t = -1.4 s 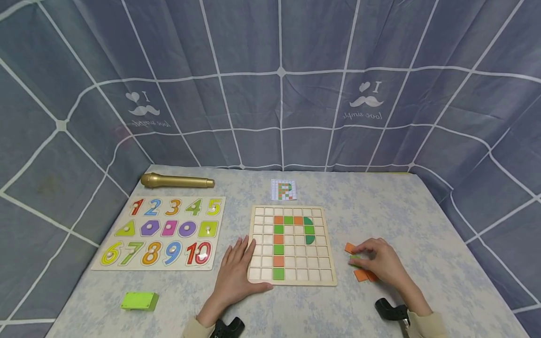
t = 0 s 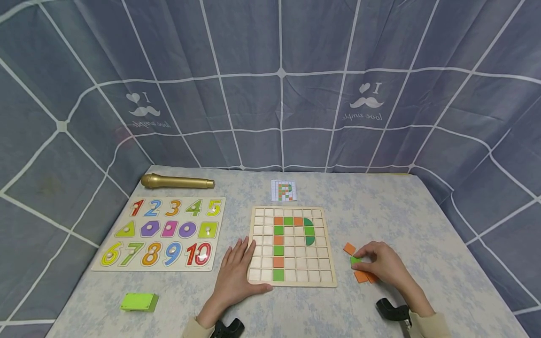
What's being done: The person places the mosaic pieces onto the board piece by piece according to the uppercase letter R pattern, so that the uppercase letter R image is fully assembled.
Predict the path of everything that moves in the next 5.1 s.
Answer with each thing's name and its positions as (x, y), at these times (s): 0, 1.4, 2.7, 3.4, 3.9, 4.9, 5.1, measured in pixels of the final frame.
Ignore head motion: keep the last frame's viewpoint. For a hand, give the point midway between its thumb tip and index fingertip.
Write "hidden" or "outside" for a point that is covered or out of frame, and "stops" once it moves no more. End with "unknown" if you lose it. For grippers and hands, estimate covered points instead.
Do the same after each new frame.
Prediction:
green square mosaic tile: (356, 261) (289, 240) stops
right hand: (351, 264) (287, 240) (287, 240) (316, 234) (336, 236) (344, 248) (345, 250)

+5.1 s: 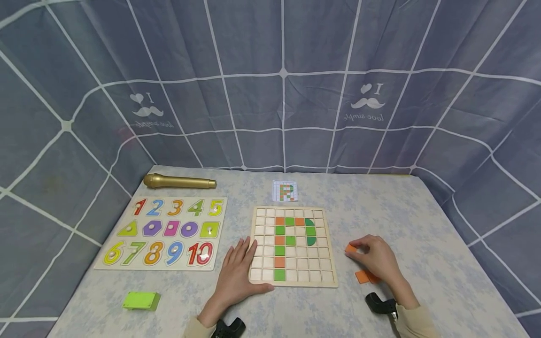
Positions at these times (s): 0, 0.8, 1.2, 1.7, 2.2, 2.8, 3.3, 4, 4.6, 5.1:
orange square mosaic tile: (351, 249) (337, 243) (307, 238) (301, 241) stops
right hand: (346, 250) (331, 245) (303, 241) (297, 241) (298, 242) (308, 240) (335, 244) (355, 261) (354, 274) (356, 279)

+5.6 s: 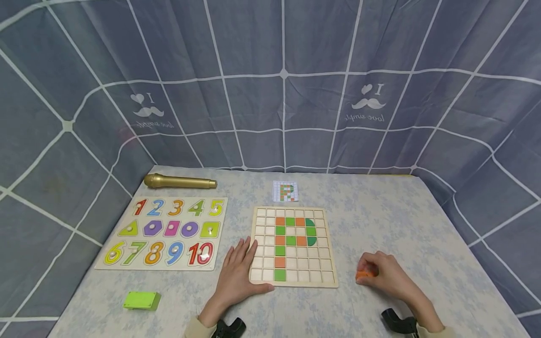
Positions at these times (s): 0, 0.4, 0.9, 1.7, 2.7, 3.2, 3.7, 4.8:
orange square mosaic tile: (362, 274) (337, 259) (298, 249) (290, 251) stops
right hand: (354, 278) (333, 263) (294, 252) (289, 252) (295, 253) (332, 249) (363, 254) (378, 266)

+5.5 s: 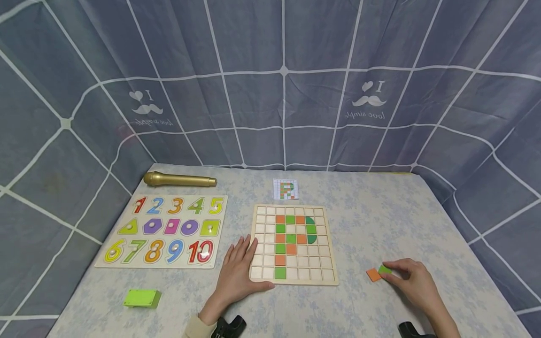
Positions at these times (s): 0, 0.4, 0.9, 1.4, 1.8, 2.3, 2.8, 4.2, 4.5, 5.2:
green square mosaic tile: (385, 269) (385, 271) (377, 259) (327, 251) (303, 258) stops
right hand: (381, 272) (381, 274) (373, 262) (324, 255) (300, 259) (300, 261) (300, 261) (353, 254) (364, 259) (365, 270)

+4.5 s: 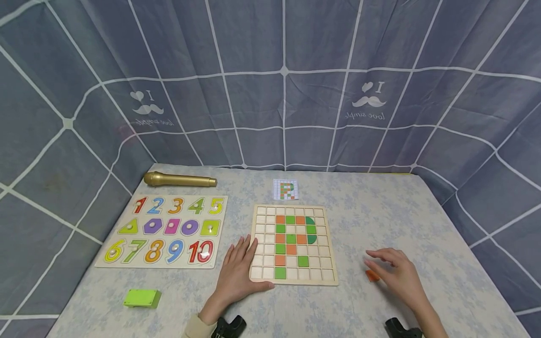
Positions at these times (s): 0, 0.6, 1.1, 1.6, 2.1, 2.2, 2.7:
orange square mosaic tile: (372, 275) (372, 274) (372, 274) (374, 276) (351, 270) (340, 269) hidden
right hand: (364, 259) (365, 270) (367, 276) (368, 279) (344, 276) (334, 273) unknown

